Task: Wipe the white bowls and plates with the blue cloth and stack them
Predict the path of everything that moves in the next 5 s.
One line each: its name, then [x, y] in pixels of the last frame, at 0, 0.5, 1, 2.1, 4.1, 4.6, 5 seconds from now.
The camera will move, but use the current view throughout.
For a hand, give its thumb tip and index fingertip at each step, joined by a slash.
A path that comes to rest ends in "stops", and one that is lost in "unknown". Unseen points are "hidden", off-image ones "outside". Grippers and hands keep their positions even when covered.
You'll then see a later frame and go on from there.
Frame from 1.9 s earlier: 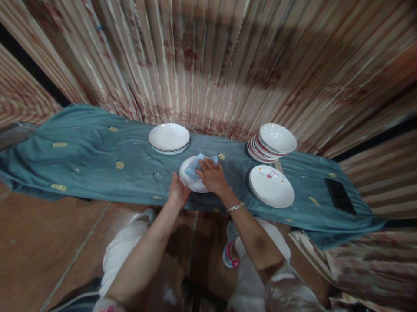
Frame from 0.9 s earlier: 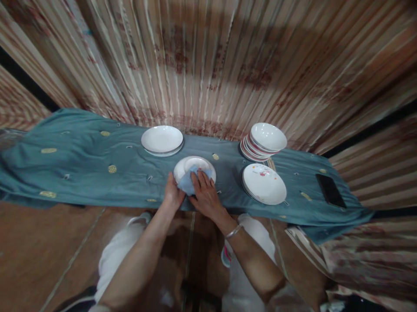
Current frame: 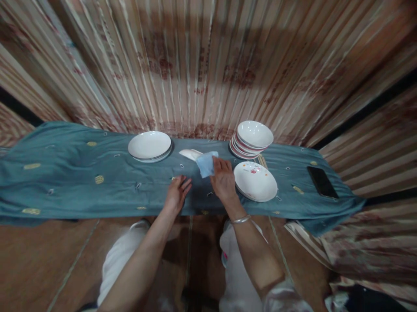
blue cloth: [207, 164] [236, 158] [276, 166] [278, 180] [174, 154] [170, 155] [181, 166]
white floral plate: [195, 157] [209, 160] [245, 164] [256, 178] stops
left hand: [181, 176]/[183, 177] [187, 176]/[184, 170] [231, 179]/[224, 171] [246, 184]/[238, 177] unknown
right hand: [213, 173]/[212, 157] [230, 166]/[228, 172] [268, 168]/[268, 181] [276, 185]/[279, 191] [172, 152]/[175, 156] [165, 153]/[169, 152] unknown

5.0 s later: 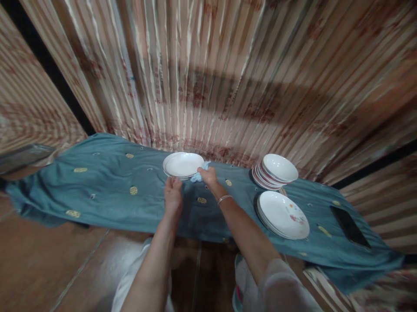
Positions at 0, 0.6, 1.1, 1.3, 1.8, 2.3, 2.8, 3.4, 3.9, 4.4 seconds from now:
blue cloth: [209, 186] [229, 208] [252, 202] [232, 207] [230, 212] [215, 223] [209, 204] [214, 187] [230, 190] [230, 208]
plain white plate: [184, 164] [219, 189] [233, 205] stops
left hand: [180, 179]/[173, 172] [209, 197]/[195, 192] [217, 209]/[204, 196] [216, 209]/[203, 198] [213, 201]/[208, 196] [211, 201]/[208, 195] [213, 201]/[210, 201] [211, 202]/[202, 197] [212, 201]/[204, 196] [213, 200]/[207, 196]

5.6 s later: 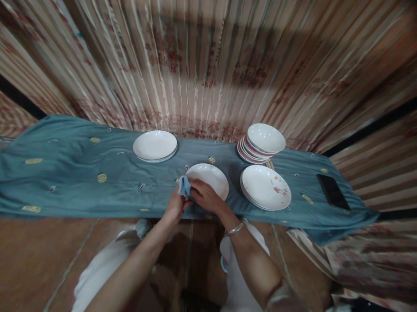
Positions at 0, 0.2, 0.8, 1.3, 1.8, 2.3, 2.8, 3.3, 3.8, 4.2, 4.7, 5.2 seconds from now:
blue cloth: [184, 186] [183, 181] [190, 166] [205, 170] [209, 181] [204, 201] [193, 203] [186, 189] [180, 180] [188, 172] [204, 170] [209, 182]
left hand: [188, 183]/[191, 185] [186, 181]/[191, 187] [189, 184]/[185, 178] [190, 183]/[186, 177] [190, 183]/[186, 177] [190, 182]/[188, 176] [184, 179]/[189, 176] [183, 179]/[190, 182] [193, 186]/[191, 185] [193, 187]/[186, 177] stops
right hand: [191, 191]/[181, 183] [190, 184]/[180, 176] [200, 172]/[195, 163] [213, 175]/[210, 167] [220, 182]/[219, 185] [210, 200]/[208, 199] [193, 201]/[192, 200] [185, 190]/[183, 184] [188, 177]/[183, 173] [198, 172]/[194, 163] [211, 177]/[210, 167] [218, 185]/[215, 182]

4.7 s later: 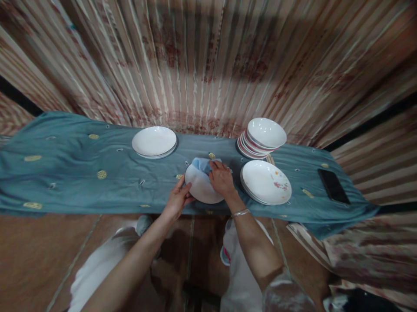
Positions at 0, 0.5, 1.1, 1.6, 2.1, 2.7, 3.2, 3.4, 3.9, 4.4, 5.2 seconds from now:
blue cloth: [204, 166] [208, 178] [204, 196] [196, 195] [189, 182] [195, 179] [204, 187] [203, 188] [198, 206] [211, 194] [236, 171]
left hand: [194, 183]/[187, 173] [193, 181]/[186, 172] [194, 181]/[187, 173] [192, 180]/[187, 173] [192, 180]/[191, 176] [191, 179]/[188, 173] [187, 179]/[187, 173] [189, 178]/[187, 173] [188, 178]/[187, 171] [192, 183]/[186, 173] [214, 196]/[216, 194]
right hand: [211, 172]/[209, 163] [217, 180]/[215, 177] [210, 195]/[205, 192] [196, 193]/[190, 193] [196, 186]/[187, 180] [207, 179]/[201, 171] [213, 187]/[209, 181] [212, 192]/[207, 186] [203, 203]/[195, 197] unknown

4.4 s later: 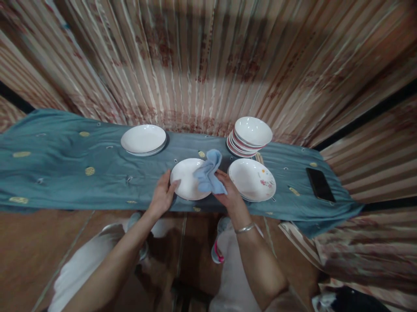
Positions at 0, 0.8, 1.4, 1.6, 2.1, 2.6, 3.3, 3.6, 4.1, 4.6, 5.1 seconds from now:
blue cloth: [196, 190] [219, 168] [199, 166] [176, 156] [171, 150] [186, 144] [195, 156] [194, 165] [186, 179] [175, 185] [166, 175]
plain white plate: [192, 179] [194, 175] [189, 166] [185, 166] [180, 166] [180, 166] [180, 169] [181, 171] [180, 174] stops
left hand: [178, 180]/[174, 171] [197, 192]/[201, 191] [178, 171]/[177, 174] [173, 172]/[173, 169] [166, 170]/[167, 164] [167, 166]/[169, 161] [163, 167]/[162, 161] [162, 169]/[162, 162] [160, 172]/[164, 166] [157, 172]/[168, 167] [156, 176]/[166, 171]

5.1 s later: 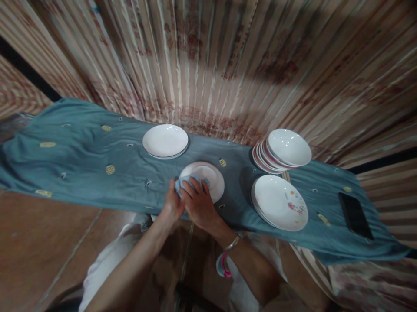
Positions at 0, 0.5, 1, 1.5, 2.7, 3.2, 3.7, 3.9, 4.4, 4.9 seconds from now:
blue cloth: [186, 183] [182, 171] [184, 165] [197, 161] [220, 184] [208, 192] [193, 193] [185, 190] [176, 181] [183, 175]
left hand: [175, 181]/[186, 177] [177, 179]/[187, 174] [176, 179]/[189, 173] [177, 179]/[189, 173] [176, 178]/[189, 172] [177, 178]/[190, 173] [178, 177]/[191, 174] [178, 178]/[188, 180] [178, 179]/[187, 177] [179, 176]/[190, 168]
right hand: [182, 200]/[177, 190] [178, 180]/[178, 179] [187, 168]/[187, 168] [202, 165]/[200, 162] [226, 193]/[221, 182] [213, 203]/[208, 191] [199, 205]/[191, 196] [189, 204]/[183, 196] [179, 189]/[180, 189] [185, 172]/[185, 172]

